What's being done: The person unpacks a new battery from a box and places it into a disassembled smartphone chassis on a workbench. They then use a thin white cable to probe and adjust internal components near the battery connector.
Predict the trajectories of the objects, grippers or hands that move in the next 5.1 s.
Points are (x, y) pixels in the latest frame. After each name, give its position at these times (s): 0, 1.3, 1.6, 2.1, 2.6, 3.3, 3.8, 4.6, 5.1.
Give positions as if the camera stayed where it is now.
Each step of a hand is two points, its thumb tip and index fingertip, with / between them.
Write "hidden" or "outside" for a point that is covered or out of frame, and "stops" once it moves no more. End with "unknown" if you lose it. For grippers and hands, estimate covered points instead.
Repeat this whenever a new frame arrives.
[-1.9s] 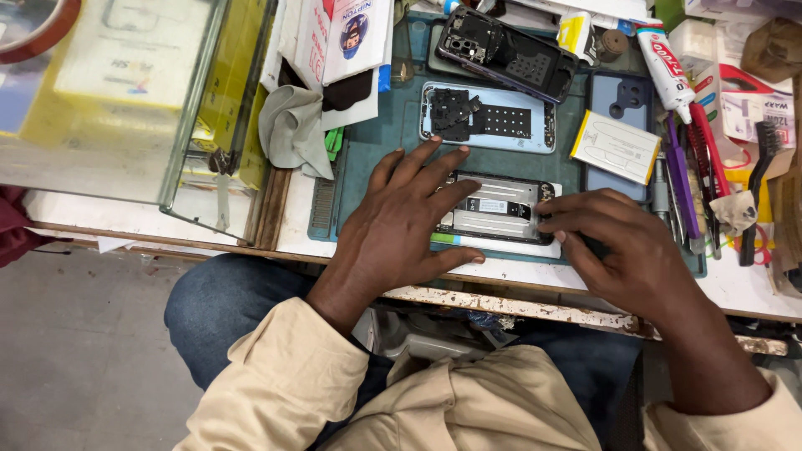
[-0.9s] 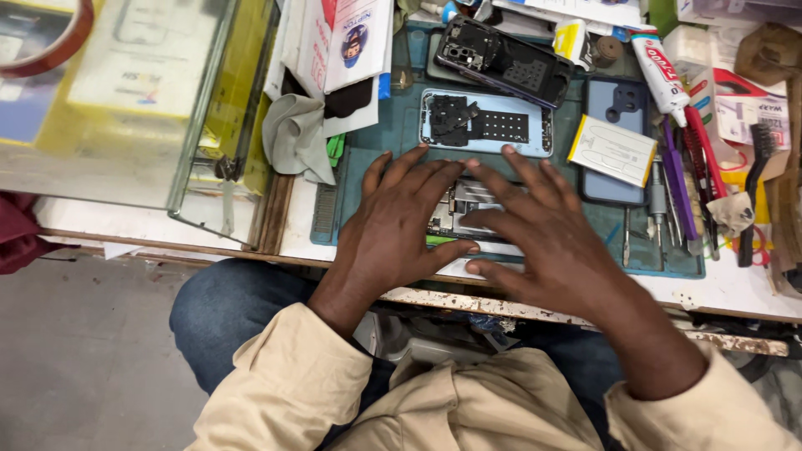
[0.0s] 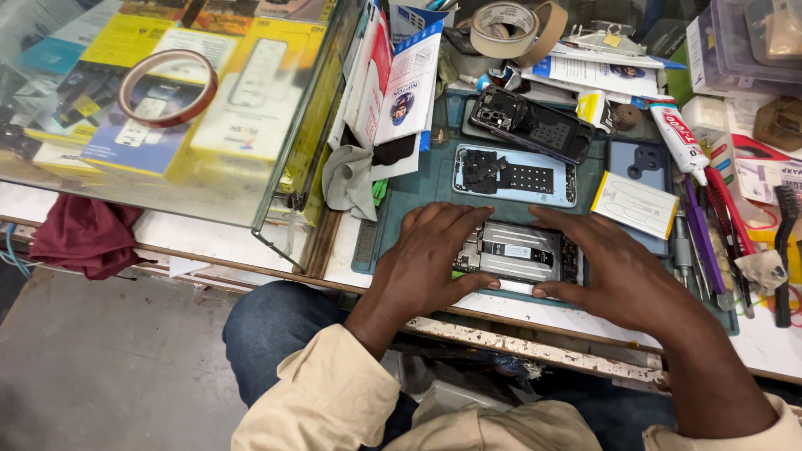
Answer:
left hand: (491, 287)/(487, 206) (474, 283)/(473, 216) (478, 286)/(475, 223) (481, 287)/(476, 221) (520, 304)/(517, 237) (537, 313)/(522, 236) stops
right hand: (538, 294)/(535, 208) (558, 289)/(557, 214) (594, 291)/(597, 238) (683, 293)/(687, 281) (641, 263)/(639, 250) (562, 243)/(554, 236) stops

